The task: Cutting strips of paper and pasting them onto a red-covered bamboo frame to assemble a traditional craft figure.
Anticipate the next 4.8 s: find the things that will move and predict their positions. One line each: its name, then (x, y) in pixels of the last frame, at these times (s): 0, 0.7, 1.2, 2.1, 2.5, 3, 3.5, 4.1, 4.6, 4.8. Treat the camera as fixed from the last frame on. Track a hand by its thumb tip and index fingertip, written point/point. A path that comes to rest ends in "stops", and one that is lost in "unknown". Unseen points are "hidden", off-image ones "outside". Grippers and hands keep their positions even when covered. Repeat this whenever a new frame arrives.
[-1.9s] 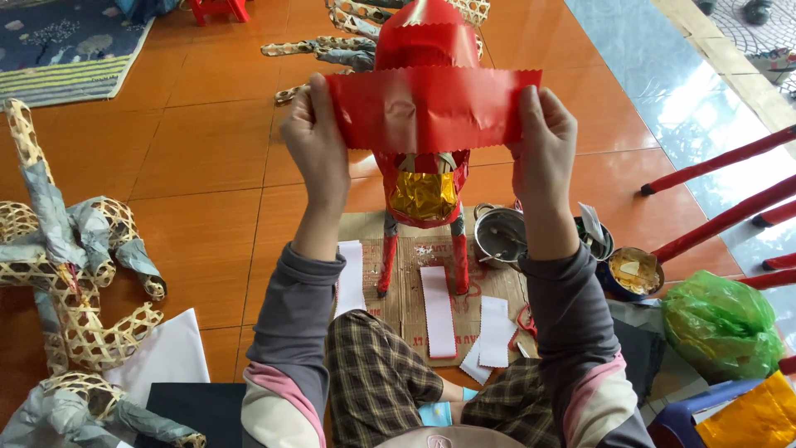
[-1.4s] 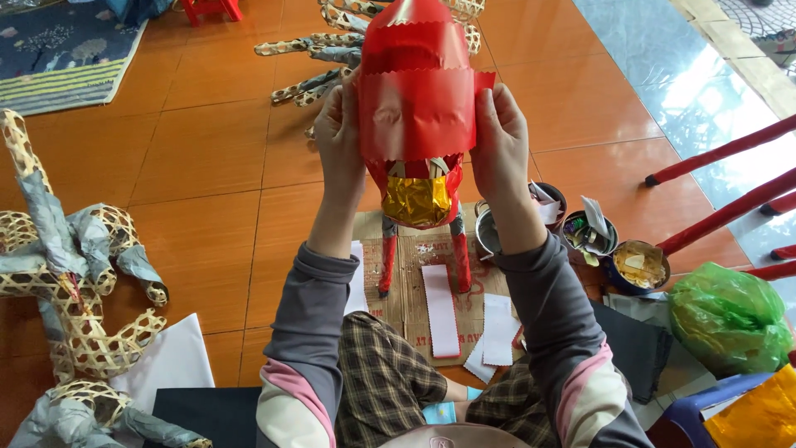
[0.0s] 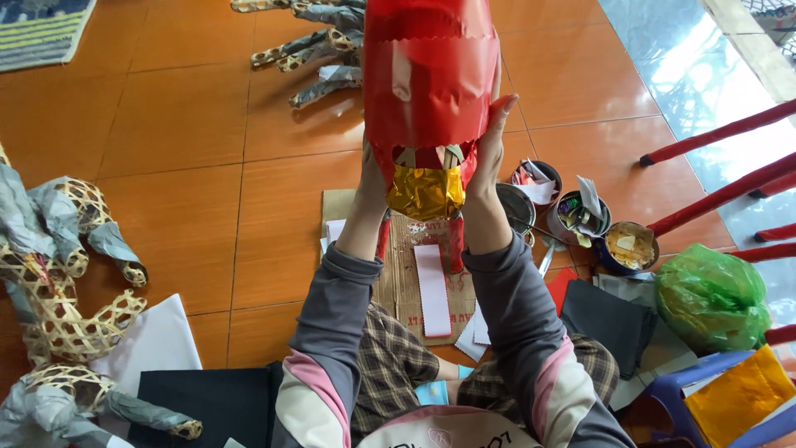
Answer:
red serrated paper strip: (430, 91) (458, 138) stops
red serrated paper strip: (432, 290) (432, 290) (432, 290) (447, 313) (444, 311) (445, 316) (448, 307) (453, 309) (454, 313) (455, 306)
thin glue applicator stick: hidden (506, 238) (518, 256) (516, 277) (462, 298) (449, 312) (495, 373) (454, 289) (471, 297) (465, 287)
left hand: (329, 97)/(347, 53) (381, 250)/(381, 248) (450, 334)/(433, 320) (443, 322)/(436, 321) (446, 328)/(440, 325) (447, 334)/(443, 332) (445, 323)/(443, 328) (450, 329)/(449, 333) stops
right hand: (515, 85)/(494, 73) (519, 205)/(516, 199) (517, 284)/(516, 265) (525, 284)/(508, 289) (475, 316)/(467, 300) (478, 347)/(466, 327) (508, 390)/(501, 382) (469, 313)/(460, 301) (493, 319)/(478, 306) (481, 312)/(472, 296)

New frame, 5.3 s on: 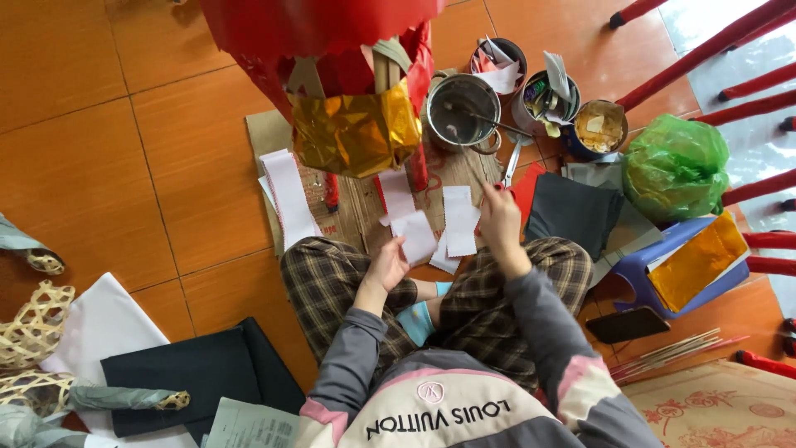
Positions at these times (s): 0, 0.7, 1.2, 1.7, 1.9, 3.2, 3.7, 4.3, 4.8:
red serrated paper strip: (413, 234) (390, 210) (407, 192) outside outside (284, 3) outside outside outside
left hand: (405, 231)/(412, 231) (389, 215)/(366, 198) (266, 243)/(260, 239) unknown
right hand: (486, 199)/(483, 184) (411, 200)/(408, 201) (579, 161)/(550, 163) outside outside outside outside (392, 1)/outside (426, 18)/outside

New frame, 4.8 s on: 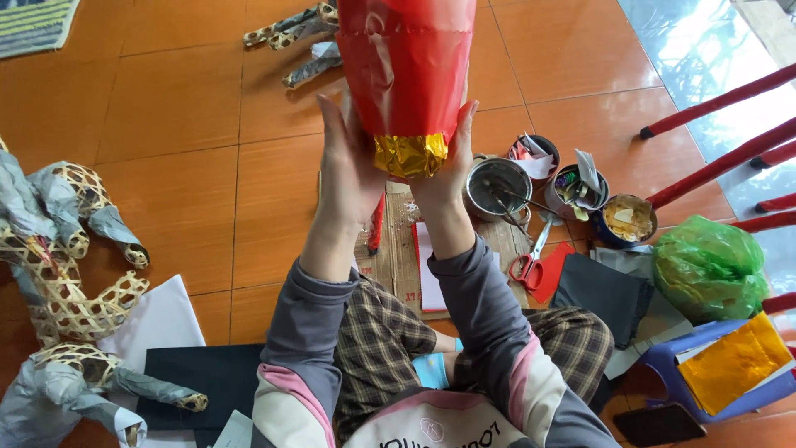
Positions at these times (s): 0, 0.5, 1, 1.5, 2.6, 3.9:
red serrated paper strip: (408, 85) (408, 87) (410, 93) (431, 158) stops
thin glue applicator stick: (512, 218) (512, 218) (512, 218) (512, 218) (509, 212) (445, 278)
left hand: (321, 82)/(362, 58) (401, 165)/(355, 97) (399, 169)/(358, 97) (377, 203)/(364, 138) (428, 311)/(428, 309) (441, 316)/(439, 312)
right hand: (481, 110)/(438, 92) (419, 179)/(462, 125) (414, 164)/(494, 114) (448, 246)/(454, 224) (506, 231)/(504, 232) (475, 313)/(469, 299)

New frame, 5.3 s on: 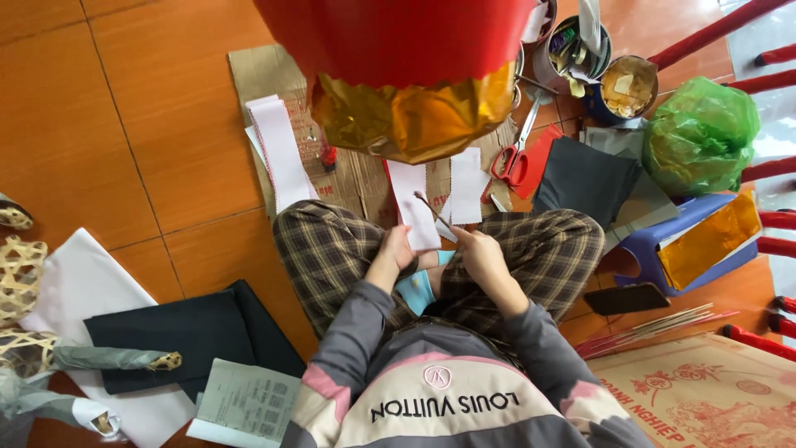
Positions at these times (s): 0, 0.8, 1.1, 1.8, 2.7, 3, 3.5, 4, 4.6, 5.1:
red serrated paper strip: (413, 205) (414, 205) (412, 201) (420, 162) (430, 286) hidden hidden hidden outside outside
thin glue applicator stick: (434, 212) (427, 186) (405, 178) (431, 201) (502, 130) (502, 130) hidden hidden hidden hidden
left hand: (410, 221)/(415, 222) (410, 229)/(417, 229) (411, 227)/(418, 226) (373, 145)/(373, 152) (372, 154)/(390, 146) (377, 190)/(402, 131) (317, 176)/(292, 164) (335, 205)/(359, 165) outside outside
right hand: (467, 247)/(451, 229) (455, 218)/(442, 206) (432, 209)/(418, 198) (464, 237)/(457, 222) (424, 167)/(414, 161) (414, 189)/(405, 185) (504, 224)/(500, 209) (537, 242)/(525, 219) outside outside

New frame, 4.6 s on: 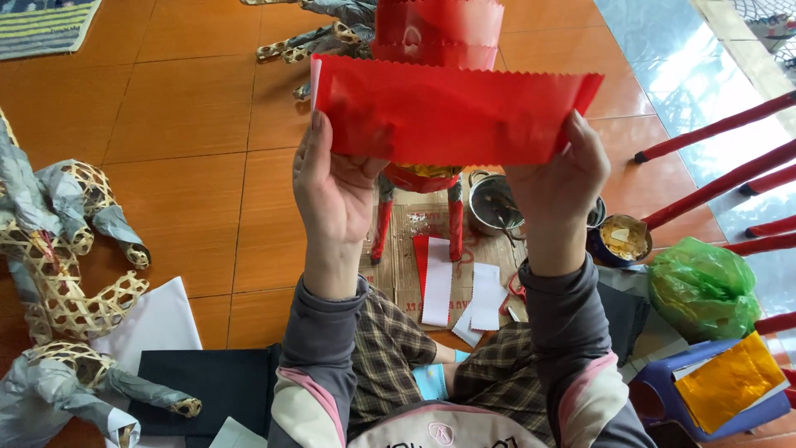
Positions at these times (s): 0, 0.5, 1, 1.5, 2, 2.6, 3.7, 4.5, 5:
red serrated paper strip: (448, 115) (435, 112) (419, 113) (421, 116) (419, 114) (416, 114) (420, 124) (421, 128) (416, 121)
left hand: (313, 120)/(336, 106) (341, 112)/(347, 104) (355, 83)/(363, 66) (361, 75)/(375, 60) (375, 78)/(376, 58) (389, 80)/(380, 56) (375, 118)/(388, 76) (369, 113)/(387, 83) (373, 127)/(408, 91)
right hand: (575, 128)/(565, 102) (523, 108)/(507, 100) (486, 109)/(468, 96) (483, 112)/(460, 102) (482, 110)/(460, 99) (465, 107)/(454, 110) (480, 126)/(489, 75) (497, 148)/(476, 104) (444, 151)/(487, 97)

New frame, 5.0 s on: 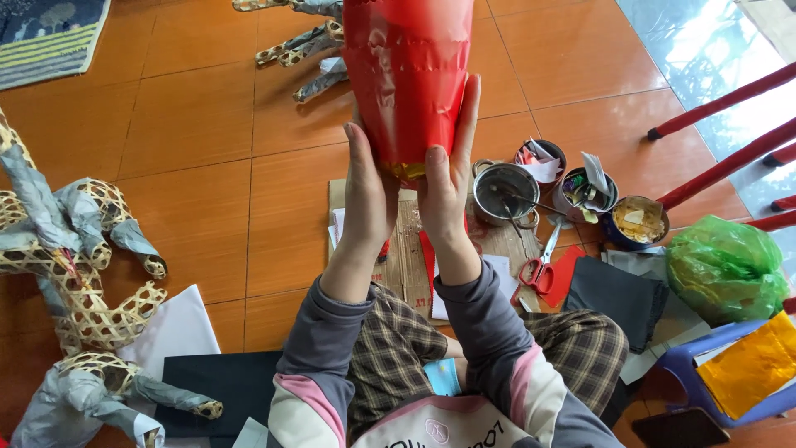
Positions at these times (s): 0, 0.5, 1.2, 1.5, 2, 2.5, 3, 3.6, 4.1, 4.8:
red paper-covered horse figure: (407, 87) (407, 87) (407, 87) (407, 87) (407, 87) (407, 87) (336, 118) (400, 175) (389, 170) (389, 170)
red serrated paper strip: (408, 116) (411, 119) (415, 124) (419, 127) (411, 143) (411, 143) (411, 143) hidden hidden hidden
left hand: (350, 128)/(387, 87) (335, 124)/(354, 74) (352, 127)/(319, 71) (326, 127)/(338, 77) (431, 236)/(420, 223) (450, 167)/(446, 169) (341, 187)/(359, 204) (363, 226)/(377, 239) (404, 311)/(397, 307) (456, 347)/(437, 334)
right hand: (429, 146)/(469, 86) (497, 99)/(498, 46) (475, 100)/(499, 40) (486, 100)/(504, 45) (504, 289)/(501, 279) (504, 295)/(500, 285) (496, 295)/(491, 284) (495, 344)/(492, 331) (530, 334)/(532, 333) (557, 297)/(562, 292)

